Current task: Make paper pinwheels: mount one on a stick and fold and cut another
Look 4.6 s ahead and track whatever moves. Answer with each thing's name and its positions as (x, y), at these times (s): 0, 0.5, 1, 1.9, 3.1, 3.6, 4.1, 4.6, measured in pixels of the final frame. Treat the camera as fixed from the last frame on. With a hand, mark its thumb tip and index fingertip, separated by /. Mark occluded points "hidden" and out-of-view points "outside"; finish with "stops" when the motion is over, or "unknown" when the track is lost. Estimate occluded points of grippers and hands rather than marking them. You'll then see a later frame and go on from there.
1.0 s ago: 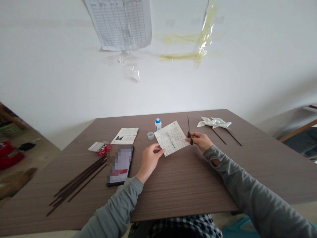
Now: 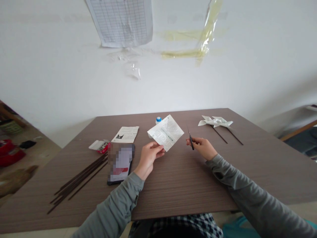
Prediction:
creased newspaper square: (166, 132) (161, 129) (156, 128) (153, 127) (154, 126) stops
black-handled scissors: (191, 140) (184, 152) (179, 154) (176, 157) stops
left hand: (165, 146)/(161, 146) (164, 144)/(161, 143) (161, 141)/(157, 142) (160, 140)/(155, 140) (164, 140)/(157, 140) stops
right hand: (184, 141)/(186, 145) (174, 153)/(183, 157) (172, 157)/(181, 155) (171, 162)/(170, 160) (170, 162)/(167, 158) stops

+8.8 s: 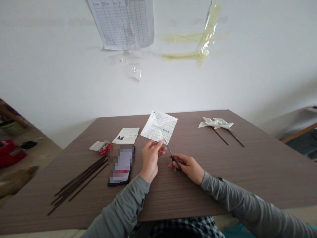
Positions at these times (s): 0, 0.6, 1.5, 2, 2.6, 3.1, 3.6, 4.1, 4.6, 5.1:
creased newspaper square: (159, 128) (160, 128) (161, 129) (161, 129) (163, 129) (162, 130) (163, 133) (161, 133) (160, 129) (165, 131)

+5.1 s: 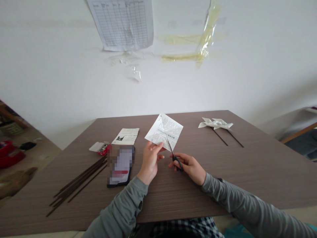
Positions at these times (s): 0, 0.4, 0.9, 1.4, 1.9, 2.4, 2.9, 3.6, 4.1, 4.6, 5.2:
creased newspaper square: (164, 132) (164, 132) (164, 132) (165, 132) (165, 132) (163, 134) (161, 135) (171, 144) (173, 139) (172, 138) (170, 136)
black-handled scissors: (174, 156) (174, 156) (174, 156) (174, 156) (174, 157) (174, 158) (180, 151) (186, 145) (188, 142) (187, 142) (185, 142)
left hand: (167, 143)/(160, 141) (166, 143)/(160, 141) (166, 144)/(160, 141) (166, 143)/(160, 141) (167, 144)/(161, 142) (163, 143)/(158, 141) (161, 143)/(156, 141) (164, 144)/(161, 145) (168, 144)/(163, 146) (168, 147)/(165, 147) (174, 151)/(169, 149)
right hand: (169, 161)/(167, 159) (169, 161)/(167, 159) (169, 162)/(167, 159) (169, 161)/(168, 159) (169, 161)/(168, 159) (167, 165)/(167, 162) (177, 157)/(175, 150) (182, 149)/(182, 143) (182, 146)/(184, 140) (179, 147)/(182, 140) (175, 147)/(181, 141)

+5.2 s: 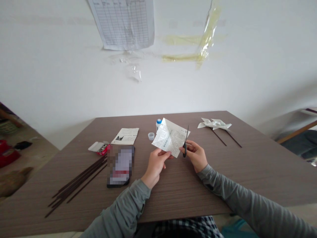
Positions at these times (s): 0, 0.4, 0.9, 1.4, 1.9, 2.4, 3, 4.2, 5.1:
creased newspaper square: (171, 137) (171, 137) (163, 133) (160, 131) stops
black-handled scissors: (186, 143) (184, 144) (181, 151) (177, 155) (174, 160) stops
left hand: (175, 152)/(171, 150) (172, 151)/(169, 149) (166, 145)/(162, 147) (165, 143)/(160, 147) stops
right hand: (177, 148)/(181, 142) (176, 149)/(180, 144) (175, 151)/(174, 147) (172, 158)/(170, 155) (168, 166)/(167, 162) (168, 168)/(168, 164) stops

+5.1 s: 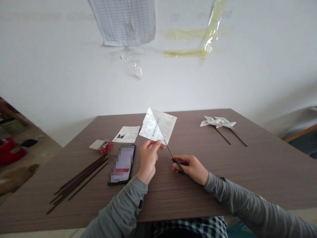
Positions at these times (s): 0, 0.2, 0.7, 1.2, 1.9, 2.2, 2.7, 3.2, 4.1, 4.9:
right hand: (167, 167)/(167, 163) (167, 165)/(167, 161) (167, 165)/(167, 162) (167, 164)/(167, 160) (167, 163)/(168, 161) (168, 162)/(167, 159) (168, 161)/(168, 160) (168, 162)/(168, 159) (165, 164)/(167, 161) (166, 164)/(167, 159)

